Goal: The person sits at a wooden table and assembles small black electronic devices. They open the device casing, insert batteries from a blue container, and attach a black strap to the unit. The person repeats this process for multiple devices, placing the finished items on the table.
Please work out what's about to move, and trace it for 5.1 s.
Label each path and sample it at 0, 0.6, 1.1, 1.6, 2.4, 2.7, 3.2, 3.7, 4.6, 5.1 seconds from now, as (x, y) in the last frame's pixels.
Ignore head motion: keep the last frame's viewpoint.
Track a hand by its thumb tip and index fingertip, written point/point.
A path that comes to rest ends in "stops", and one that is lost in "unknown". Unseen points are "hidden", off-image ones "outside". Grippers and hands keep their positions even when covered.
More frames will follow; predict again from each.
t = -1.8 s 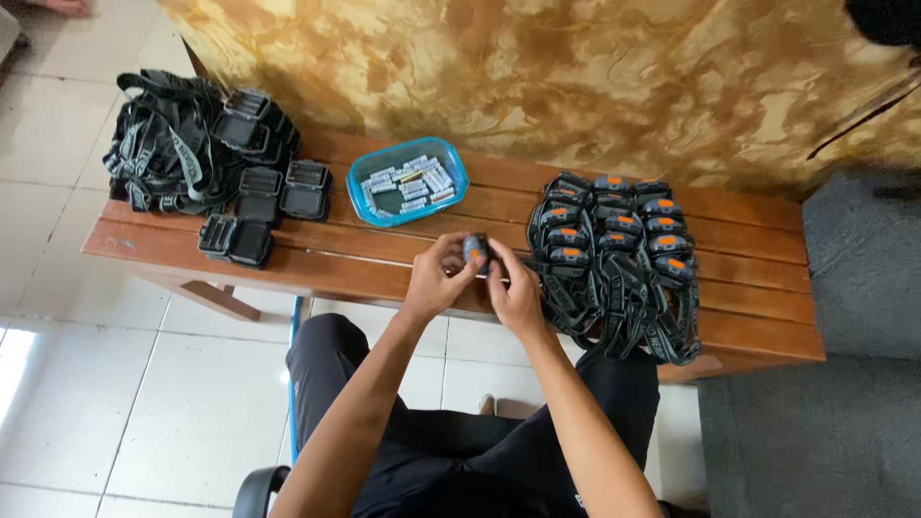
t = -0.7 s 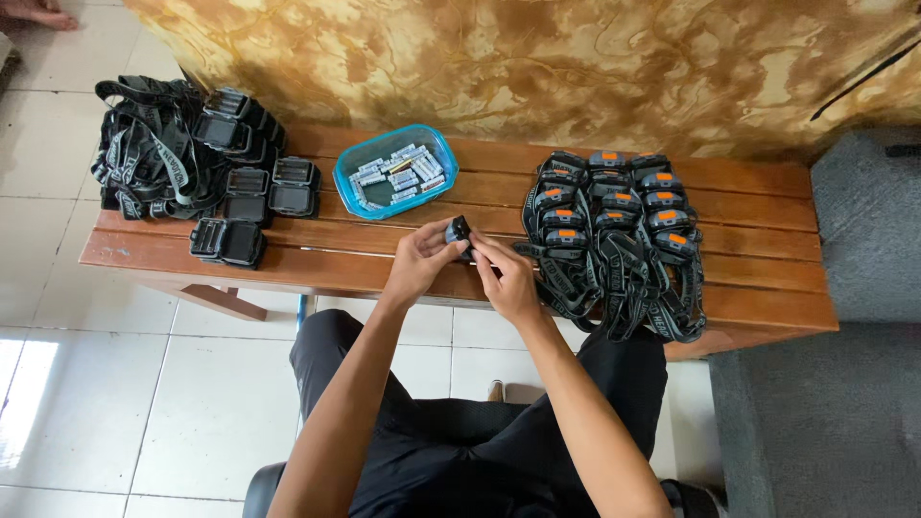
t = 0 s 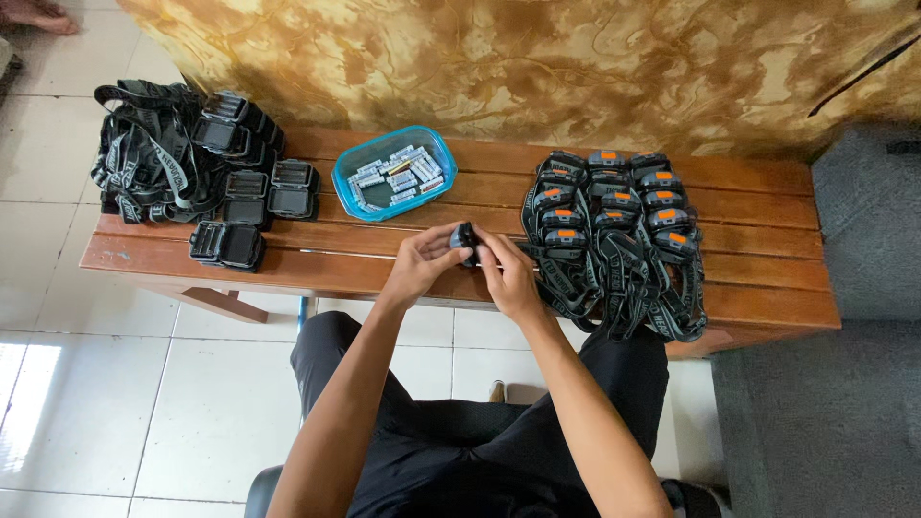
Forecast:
black headlamp unit: (465, 242) (465, 244) (470, 254) (474, 277) (475, 274) (471, 291) (464, 323) (474, 339) (476, 335) (502, 340)
left hand: (471, 253)/(466, 219) (473, 255)/(466, 224) (475, 282)/(468, 231) (470, 301)/(473, 253) (476, 291)/(474, 248) (455, 280)/(480, 254) (440, 268)/(495, 280) (467, 291)/(498, 317) (470, 274)/(507, 327) (480, 288)/(518, 353)
right hand: (481, 246)/(470, 226) (479, 251)/(473, 237) (472, 272)/(479, 234) (483, 298)/(486, 257) (489, 294)/(487, 251) (455, 326)/(491, 268) (472, 347)/(480, 291) (478, 356)/(472, 311) (498, 332)/(485, 325) (506, 320)/(497, 314)

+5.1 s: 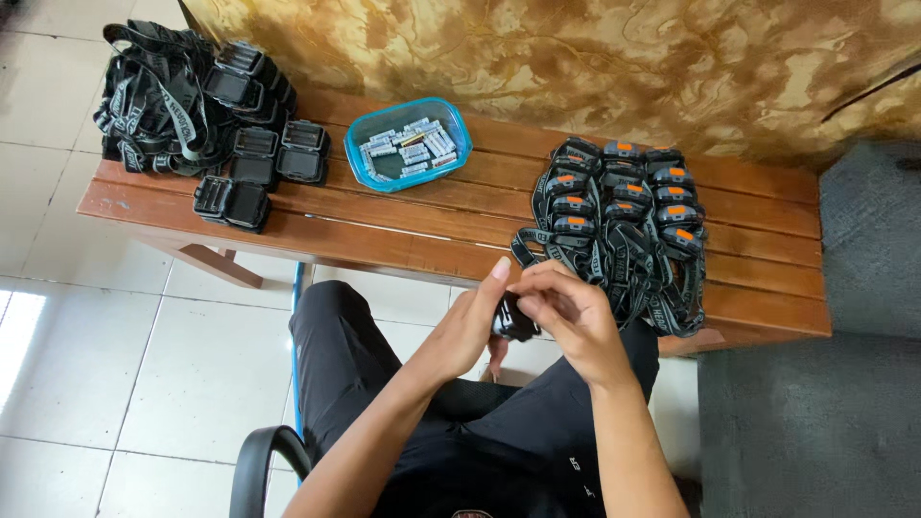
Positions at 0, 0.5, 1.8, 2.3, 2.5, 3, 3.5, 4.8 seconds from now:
black headlamp unit: (514, 318) (508, 311) (489, 226) (479, 211) (480, 212) (481, 216) (481, 216) (480, 228)
black LED headlight strap: hidden hidden hidden hidden hidden (150, 100) outside (481, 282)
left hand: (498, 264)/(528, 333) (495, 257)/(513, 328) (449, 230)/(444, 220) (422, 220)/(425, 219) (309, 182)/(317, 183) (157, 103)/(156, 106) outside (407, 279)/(383, 270)
right hand: (519, 299)/(511, 293) (526, 298)/(525, 297) (496, 221)/(502, 212) (486, 223)/(498, 205) (485, 224)/(501, 203) (499, 224)/(505, 206) (500, 227)/(507, 209) (580, 291)/(588, 253)

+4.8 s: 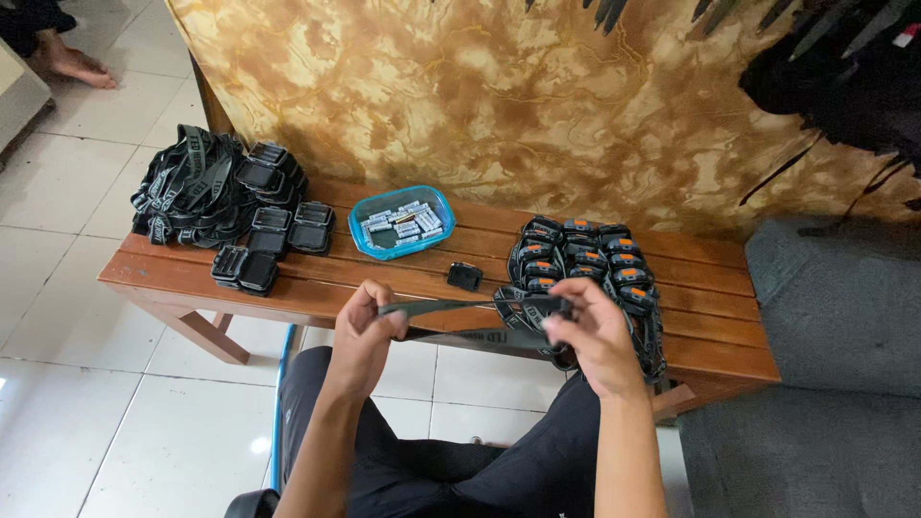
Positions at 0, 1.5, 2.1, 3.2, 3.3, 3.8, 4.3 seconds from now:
black LED headlight strap: (468, 317) (477, 355) (464, 357) (474, 364) (473, 366) (468, 386) (467, 376)
left hand: (405, 315)/(384, 308) (460, 343)/(466, 325) (477, 369)/(476, 330) (489, 379)/(495, 346) (490, 383)/(496, 350) (490, 394)/(482, 362) (482, 388)/(473, 359)
right hand: (550, 322)/(555, 291) (483, 361)/(482, 327) (490, 368)/(487, 340) (499, 354)/(497, 355) (498, 358)/(493, 359) (491, 369)/(488, 374) (491, 364)/(492, 374)

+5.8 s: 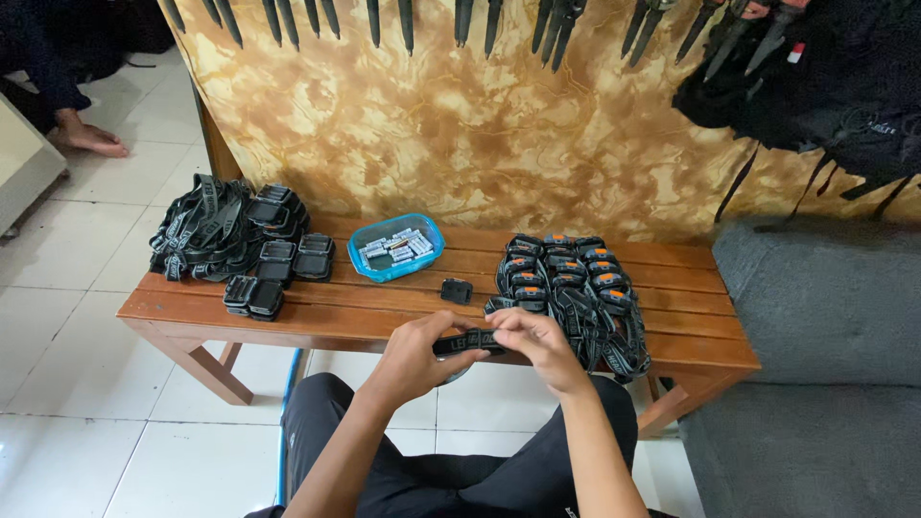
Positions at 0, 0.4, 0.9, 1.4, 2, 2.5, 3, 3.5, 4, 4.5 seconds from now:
left hand: (480, 357)/(473, 329) (490, 350)/(482, 324) (486, 350)/(482, 321) (487, 355)/(484, 323) (470, 346)/(461, 323) (470, 347)/(466, 324) (463, 335)/(459, 314) (464, 334)/(460, 313) (435, 335)/(427, 330) (436, 324)/(433, 321)
right hand: (495, 333)/(501, 346) (497, 333)/(494, 346) (517, 325)/(516, 339) (502, 333)/(503, 348) (527, 324)/(529, 338) (521, 332)/(523, 349) (526, 328)/(520, 327) (499, 350)/(502, 347) (500, 374)/(493, 360) (518, 332)/(519, 350)

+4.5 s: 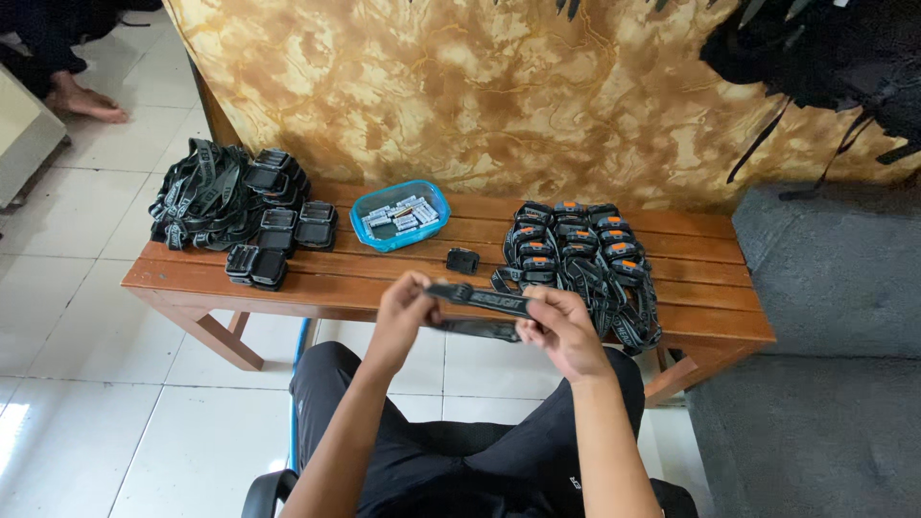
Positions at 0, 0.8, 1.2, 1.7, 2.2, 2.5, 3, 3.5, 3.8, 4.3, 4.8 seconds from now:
black headlamp unit: (462, 260) (462, 260) (462, 260) (462, 260) (462, 260) (462, 260) (462, 260) (462, 260) (465, 260) (465, 270) (485, 309)
black LED headlight strap: (479, 304) (458, 297) (445, 344) (474, 315) (488, 289) (473, 299) (492, 292) (504, 307) (527, 311) (533, 321) (503, 345)
left hand: (442, 297)/(439, 293) (421, 286)/(449, 284) (460, 306)/(471, 331) (448, 340)/(443, 315) (422, 296)/(423, 278) (395, 280)/(398, 256) (428, 299)/(416, 279) (483, 314)/(480, 294) (468, 259)/(443, 233) (465, 262)/(464, 257) (482, 302)/(491, 289)
right hand: (526, 306)/(528, 325) (488, 334)/(476, 340) (457, 359)/(454, 326) (532, 299)/(535, 286) (554, 286)/(568, 277) (541, 309)/(546, 295) (554, 283)/(563, 272) (506, 290)/(507, 273) (525, 301)/(515, 282) (538, 307)/(516, 286) (503, 329)/(503, 320)

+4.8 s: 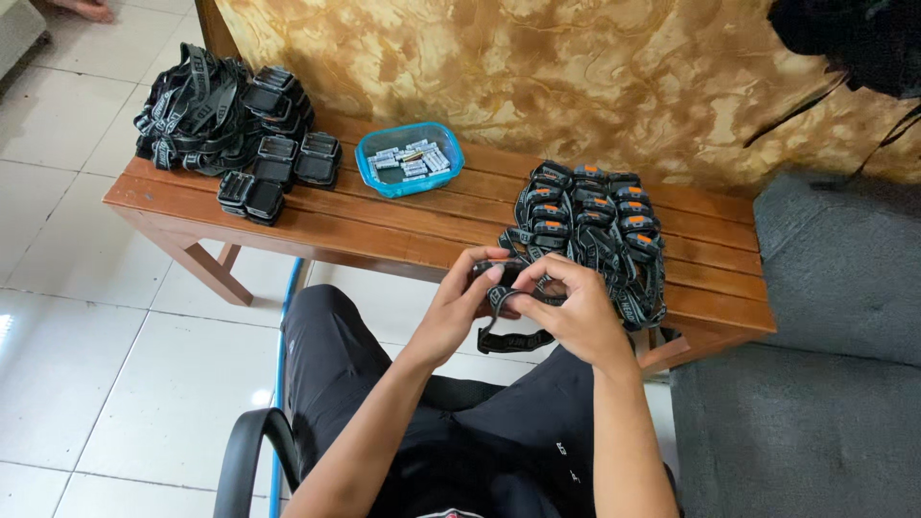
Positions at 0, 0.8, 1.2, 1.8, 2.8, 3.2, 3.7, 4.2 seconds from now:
black headlamp unit: (497, 275) (485, 243) (477, 229) (468, 226) (471, 241) (464, 240) (472, 240) (475, 246)
black LED headlight strap: (509, 314) (509, 296) (494, 273) (491, 269) (488, 278) (486, 267) (491, 269) (496, 271)
left hand: (492, 267)/(502, 254) (494, 256)/(492, 221) (493, 250)/(480, 203) (492, 246)/(475, 202) (484, 253)/(478, 216) (468, 240)/(465, 213) (475, 241)/(477, 218) (467, 230)/(482, 237)
right hand: (512, 297)/(514, 288) (519, 255)/(519, 251) (502, 235)/(501, 240) (498, 234)/(495, 240) (500, 245)/(498, 245) (499, 258)/(498, 251) (504, 260)/(503, 256) (500, 249)/(503, 250)

